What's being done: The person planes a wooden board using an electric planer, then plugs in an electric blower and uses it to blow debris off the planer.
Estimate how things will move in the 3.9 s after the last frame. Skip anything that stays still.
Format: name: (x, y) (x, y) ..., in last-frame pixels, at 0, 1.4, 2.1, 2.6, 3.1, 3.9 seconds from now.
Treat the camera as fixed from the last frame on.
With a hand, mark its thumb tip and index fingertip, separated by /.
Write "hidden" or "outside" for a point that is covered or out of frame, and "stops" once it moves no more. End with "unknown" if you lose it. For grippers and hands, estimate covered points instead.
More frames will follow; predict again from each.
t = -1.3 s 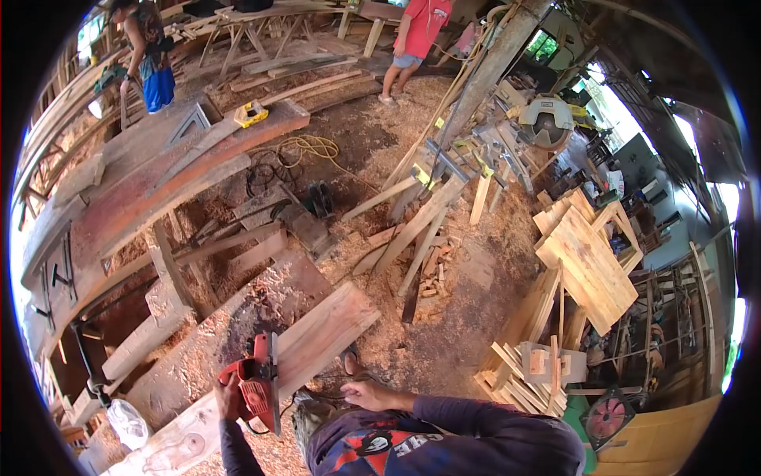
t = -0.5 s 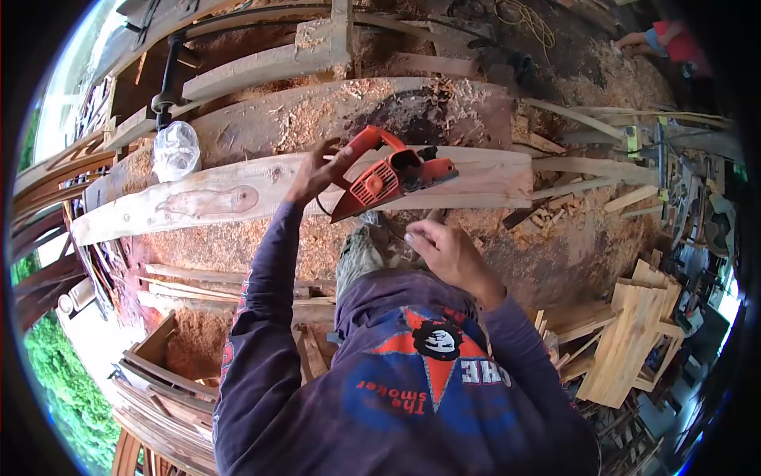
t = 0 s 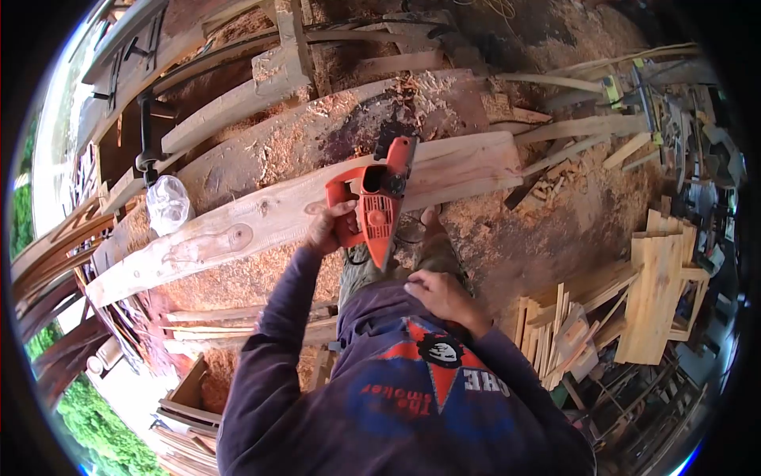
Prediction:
orange electric planer: (378, 200) (393, 199) (339, 216) (338, 219) (339, 225) (367, 195)
left hand: (351, 203)/(353, 207) (359, 238)/(363, 213) (310, 270)/(310, 229) (311, 281)/(309, 232) (309, 269)/(305, 245) (326, 214)/(347, 187)
right hand: (406, 288)/(410, 282) (387, 305)/(386, 291) (375, 315)/(386, 259) (378, 324)/(384, 266) (390, 318)/(398, 272) (488, 245)/(482, 229)

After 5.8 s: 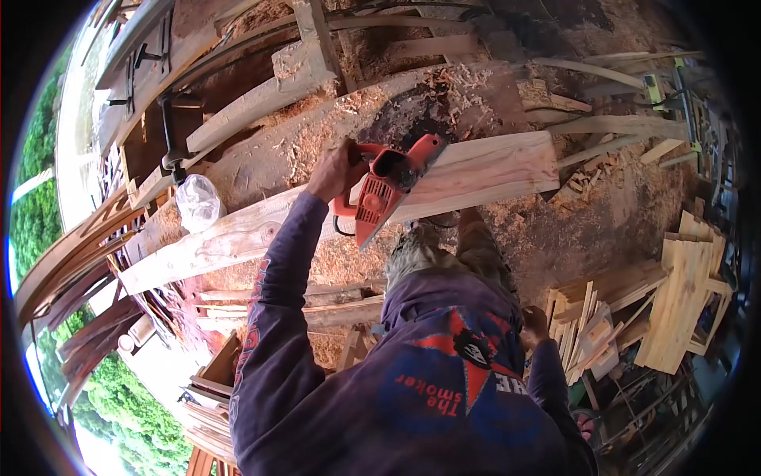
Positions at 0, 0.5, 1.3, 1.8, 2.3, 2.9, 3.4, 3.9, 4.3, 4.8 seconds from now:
right hand: (519, 311)/(518, 312) (522, 301)/(522, 301) (522, 303)/(523, 300) (526, 296)/(525, 293) (522, 299)/(522, 293) (528, 297)/(523, 297) stops

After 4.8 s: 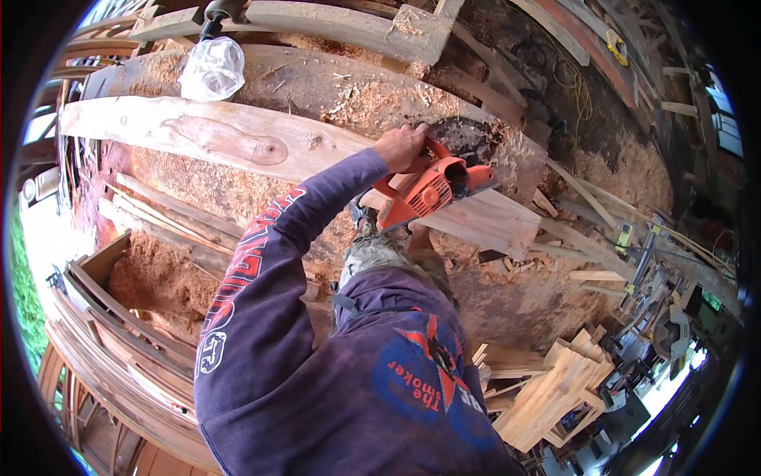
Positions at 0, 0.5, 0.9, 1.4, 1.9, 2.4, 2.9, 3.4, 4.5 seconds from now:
orange electric planer: (432, 188) (431, 188) (426, 181) (419, 173) (421, 173) (409, 175) (456, 195) (445, 190) (583, 237)
left hand: (427, 158)/(422, 135) (423, 157)/(426, 143) (426, 153)/(428, 143) (417, 159)/(415, 141) (416, 155)/(414, 146) (398, 156)/(404, 147) (441, 207)/(440, 202) (468, 225)/(444, 232) (518, 278)/(522, 257)
right hand: (455, 334)/(451, 332) (445, 329)/(448, 327) (430, 323)/(427, 318) (425, 329)/(430, 329) (425, 331)/(426, 331) (430, 329)/(431, 323) (451, 293)/(456, 279) (436, 241)/(453, 213) (608, 239)/(606, 230)

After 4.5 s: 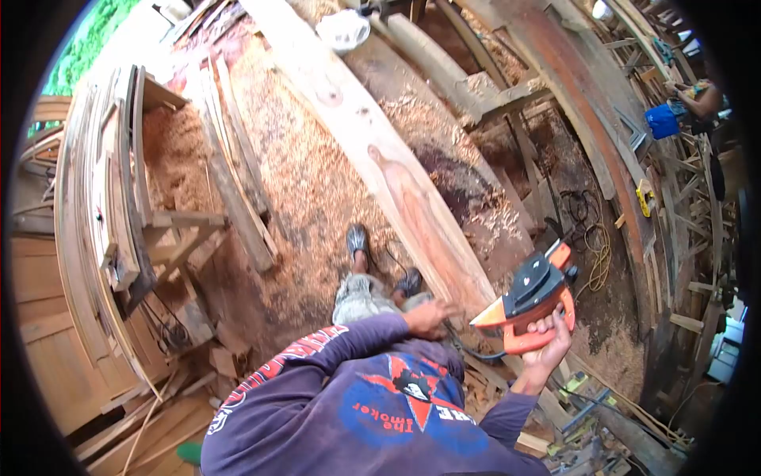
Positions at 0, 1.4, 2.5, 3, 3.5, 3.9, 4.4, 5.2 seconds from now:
orange electric planer: (531, 300) (469, 314) (460, 273) (425, 200) (449, 252) (488, 338) (499, 396) (503, 337)
long pale wooden board with knots: (357, 125) (357, 125) (357, 125) (357, 125) (357, 125) (357, 125) (364, 136) (396, 163)
left hand: (444, 332)/(459, 312) (429, 297)/(436, 281) (448, 259)/(445, 239) (408, 181)/(403, 163) (439, 235)/(438, 218) (474, 322)/(474, 310) (379, 185)/(375, 188) (423, 225)/(420, 229)
right hand: (559, 313)/(560, 303) (469, 337)/(477, 333) (452, 293)/(463, 292) (415, 212)/(422, 212) (442, 272)/(451, 268) (484, 362)/(490, 355) (492, 412)/(496, 410) (501, 365)/(506, 359)

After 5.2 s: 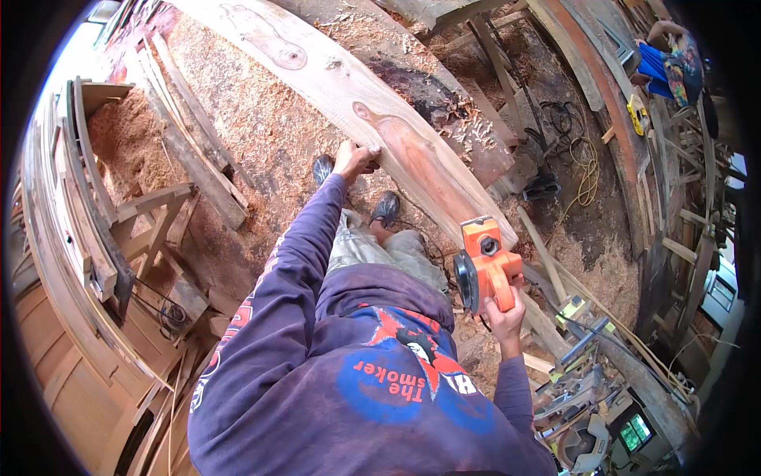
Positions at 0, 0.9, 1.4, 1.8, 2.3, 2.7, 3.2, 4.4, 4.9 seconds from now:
orange electric planer: (487, 265) (420, 173) (350, 102) (423, 165) (498, 269) (494, 226) (458, 156) (511, 322) (451, 352)
long pale wooden board with knots: (339, 83) (336, 84) (329, 80) (333, 83) (333, 83) (316, 90) (322, 92) (323, 90) (332, 87)
left hand: (380, 147)/(378, 151) (287, 68)/(288, 74) (286, 69)/(285, 78) (298, 70)/(269, 54) (367, 101)/(350, 72) (300, 65)/(293, 62) (309, 62)/(294, 63) (320, 63)/(302, 66) (393, 124)/(396, 96)
right hand: (488, 298)/(494, 290) (431, 203)/(440, 199) (356, 129)/(366, 125) (428, 196)/(437, 191) (498, 295)/(502, 292) (501, 256)/(508, 252) (466, 186)/(474, 181) (509, 334)/(510, 332) (448, 358)/(450, 358)

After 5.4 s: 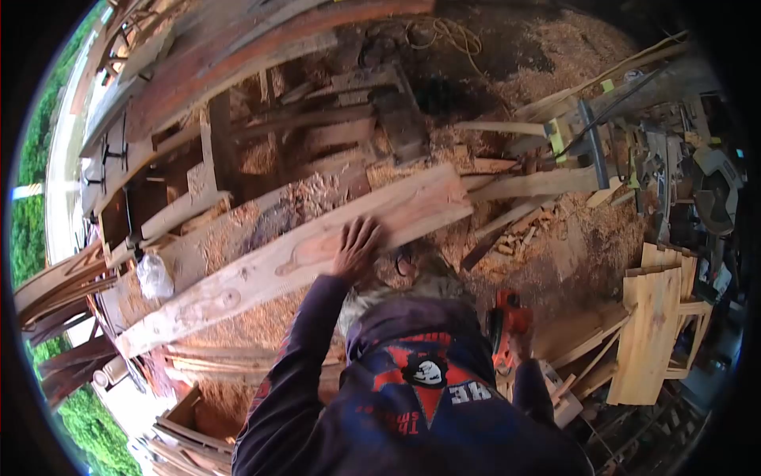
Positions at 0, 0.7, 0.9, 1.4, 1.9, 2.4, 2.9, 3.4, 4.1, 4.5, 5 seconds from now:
orange electric planer: (507, 325) (494, 292) (482, 286) (490, 286) (485, 280) (466, 269) (407, 240) (363, 244) (296, 271) (281, 275) (451, 215)
long pale wooden board with knots: (268, 271) (268, 271) (268, 271) (268, 271) (268, 271) (268, 271) (273, 269) (276, 271) (283, 268) (275, 275) (269, 284)
left hand: (378, 252)/(377, 227) (459, 265)/(453, 245) (451, 257)/(442, 243) (458, 254)/(448, 247) (377, 239)/(363, 219) (268, 267)/(251, 261) (240, 288)/(216, 302) (245, 284)/(218, 290) (250, 284)/(223, 290) (247, 286)/(217, 290) (245, 289)/(220, 291)
right hand: (509, 329)/(516, 325) (468, 311)/(475, 295) (457, 307)/(465, 295) (459, 303)/(464, 289) (475, 295)/(479, 281) (483, 295)/(484, 281) (431, 252)/(434, 244) (387, 255)/(386, 243) (314, 283)/(314, 274) (296, 287)/(293, 279) (479, 225)/(475, 213)

